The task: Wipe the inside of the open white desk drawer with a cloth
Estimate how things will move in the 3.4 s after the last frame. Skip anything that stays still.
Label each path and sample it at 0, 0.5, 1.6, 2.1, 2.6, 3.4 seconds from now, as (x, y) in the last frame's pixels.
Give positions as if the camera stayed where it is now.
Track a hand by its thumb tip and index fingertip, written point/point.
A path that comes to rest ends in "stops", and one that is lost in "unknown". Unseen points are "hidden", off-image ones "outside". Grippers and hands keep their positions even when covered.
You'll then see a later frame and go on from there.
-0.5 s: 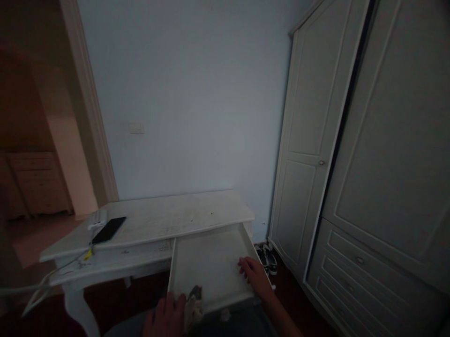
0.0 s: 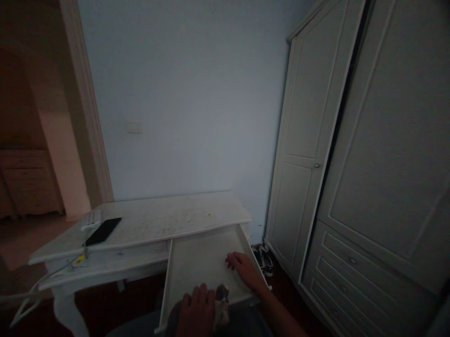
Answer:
patterned cream and grey cloth: (221, 307) (233, 321) hidden (189, 312) (179, 323) (193, 306)
left hand: (205, 311)/(212, 295) (227, 310)/(233, 291) (197, 314)/(209, 289) unknown
right hand: (228, 253)/(228, 266) (206, 284)/(203, 289) (185, 329)/(173, 304) outside/(182, 292) (180, 319)/(183, 292) outside/(198, 291)

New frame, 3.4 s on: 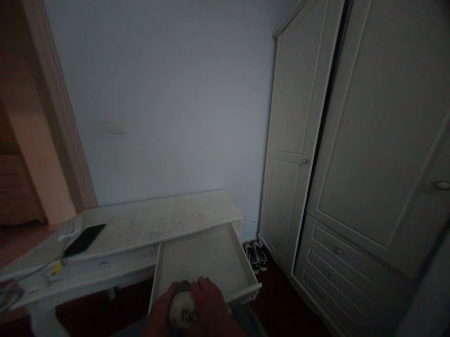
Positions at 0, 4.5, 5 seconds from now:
patterned cream and grey cloth: (183, 307) (234, 233) (245, 276)
left hand: (181, 299)/(188, 286) (185, 300)/(189, 304) unknown
right hand: outside/(188, 292) (233, 241)/(233, 228) (253, 293)/(241, 270)

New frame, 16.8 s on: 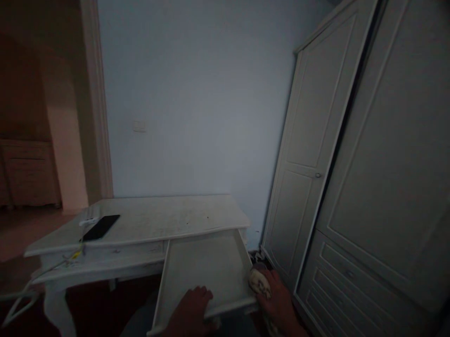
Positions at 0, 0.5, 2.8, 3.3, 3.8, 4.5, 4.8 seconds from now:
patterned cream and grey cloth: (251, 274) (251, 292) (255, 302) (187, 319) (264, 290) (257, 282) (224, 288)
white desk drawer: (207, 274) (207, 274) (207, 274) (208, 273) (206, 266) (207, 261) (208, 263)
left hand: (213, 332)/(211, 299) (207, 324)/(210, 304) (188, 330)/(185, 317) (179, 326)/(181, 324) (185, 311)/(182, 309) (192, 302)/(186, 301) (191, 303)/(186, 300)

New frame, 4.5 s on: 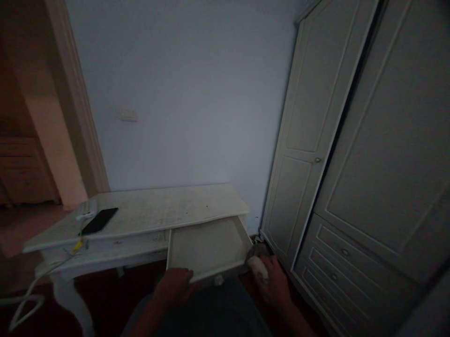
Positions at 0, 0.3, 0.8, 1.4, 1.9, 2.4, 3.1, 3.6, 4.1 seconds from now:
patterned cream and grey cloth: (257, 263) (225, 271) (254, 263) (207, 278) (213, 271) (238, 261) (210, 280) (254, 268) (250, 278)
right hand: (259, 273)/(258, 258) (224, 281)/(226, 263) (253, 269)/(257, 255) (211, 298)/(208, 272) (214, 291)/(214, 265) (240, 274)/(238, 253) (215, 297)/(212, 273) (255, 262)/(263, 259) (251, 266)/(258, 265)

